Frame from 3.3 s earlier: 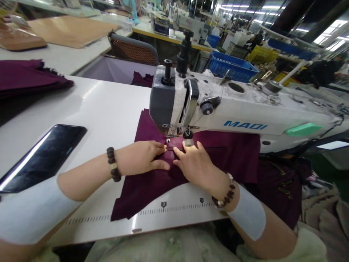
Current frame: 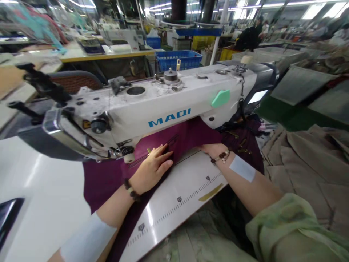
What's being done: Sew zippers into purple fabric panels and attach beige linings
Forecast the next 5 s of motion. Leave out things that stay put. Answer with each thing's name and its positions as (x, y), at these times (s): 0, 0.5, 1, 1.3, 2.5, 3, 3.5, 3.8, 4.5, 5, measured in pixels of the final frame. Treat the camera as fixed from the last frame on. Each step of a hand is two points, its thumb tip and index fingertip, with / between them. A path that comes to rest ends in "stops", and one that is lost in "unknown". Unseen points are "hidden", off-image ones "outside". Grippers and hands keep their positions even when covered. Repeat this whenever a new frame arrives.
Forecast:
purple fabric panel with zipper: (155, 148) (162, 153) (155, 163) (157, 159) (156, 164) (157, 163) (158, 161) (160, 159) (161, 157) (161, 156)
left hand: (172, 160)/(173, 153) (179, 177)/(176, 155) (135, 192)/(129, 174) (136, 190)/(128, 171) (138, 183)/(130, 168) (137, 179)/(130, 165) (139, 179)/(130, 164) (139, 180)/(129, 164) (141, 181)/(129, 165) (142, 180)/(129, 163)

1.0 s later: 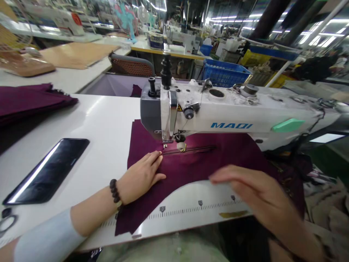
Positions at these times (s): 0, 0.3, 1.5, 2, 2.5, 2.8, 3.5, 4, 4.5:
purple fabric panel with zipper: (188, 158) (191, 156) (187, 160) (188, 159) (190, 158) (193, 157) (194, 156) (195, 154) (195, 153)
left hand: (167, 176)/(163, 158) (168, 174)/(162, 154) (168, 168)/(164, 153) (168, 165)/(164, 150) (168, 166)/(165, 149) stops
right hand: (211, 178)/(200, 173) (172, 161)/(168, 154) (223, 79)/(223, 80) (238, 33)/(245, 44) unknown

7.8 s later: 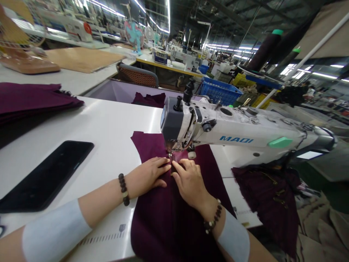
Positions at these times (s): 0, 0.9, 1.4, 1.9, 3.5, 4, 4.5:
purple fabric panel with zipper: (174, 196) (175, 193) (175, 193) (175, 196) (202, 191) (203, 196) (213, 199)
beige lining piece: hidden hidden hidden hidden hidden (171, 219) (170, 212)
left hand: (168, 185)/(172, 167) (169, 185)/(172, 167) (169, 185)/(172, 167) (165, 189)/(170, 172) (201, 234)/(210, 227) (171, 239)/(171, 230) (192, 255)/(189, 214)

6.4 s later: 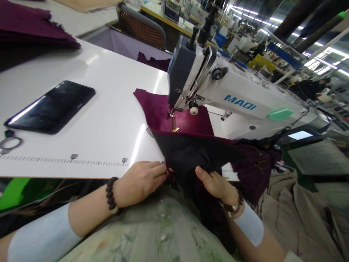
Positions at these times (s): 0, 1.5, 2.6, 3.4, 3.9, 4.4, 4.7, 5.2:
purple fabric panel with zipper: (191, 149) (168, 157) (172, 157) stops
left hand: (171, 175)/(166, 180) (127, 175)/(145, 174) (168, 153)/(176, 139) (169, 152)/(178, 139) (169, 153)/(177, 140) (165, 149)/(169, 141) (164, 150)/(171, 141) (165, 155)/(171, 143)
right hand: (194, 169)/(185, 170) (171, 162)/(167, 147) (214, 135)/(211, 129) (205, 132)/(202, 130) (213, 132)/(210, 131) (175, 143)/(168, 132) (176, 143)/(170, 133) (176, 145)/(170, 135)

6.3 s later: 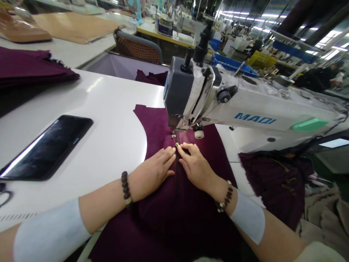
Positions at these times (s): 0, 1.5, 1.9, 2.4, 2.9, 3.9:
purple fabric panel with zipper: (177, 178) (179, 169) (178, 166) (178, 160) (178, 157) (177, 147)
left hand: (175, 170)/(177, 156) (173, 194)/(180, 176) (173, 188)/(179, 171) (173, 180)/(179, 165) (173, 178)/(177, 165) (173, 168)/(177, 156)
right hand: (181, 158)/(176, 147) (182, 172)/(177, 154) (182, 167)/(177, 150) (183, 160)/(177, 145) (182, 156)/(178, 143) (181, 148)/(177, 136)

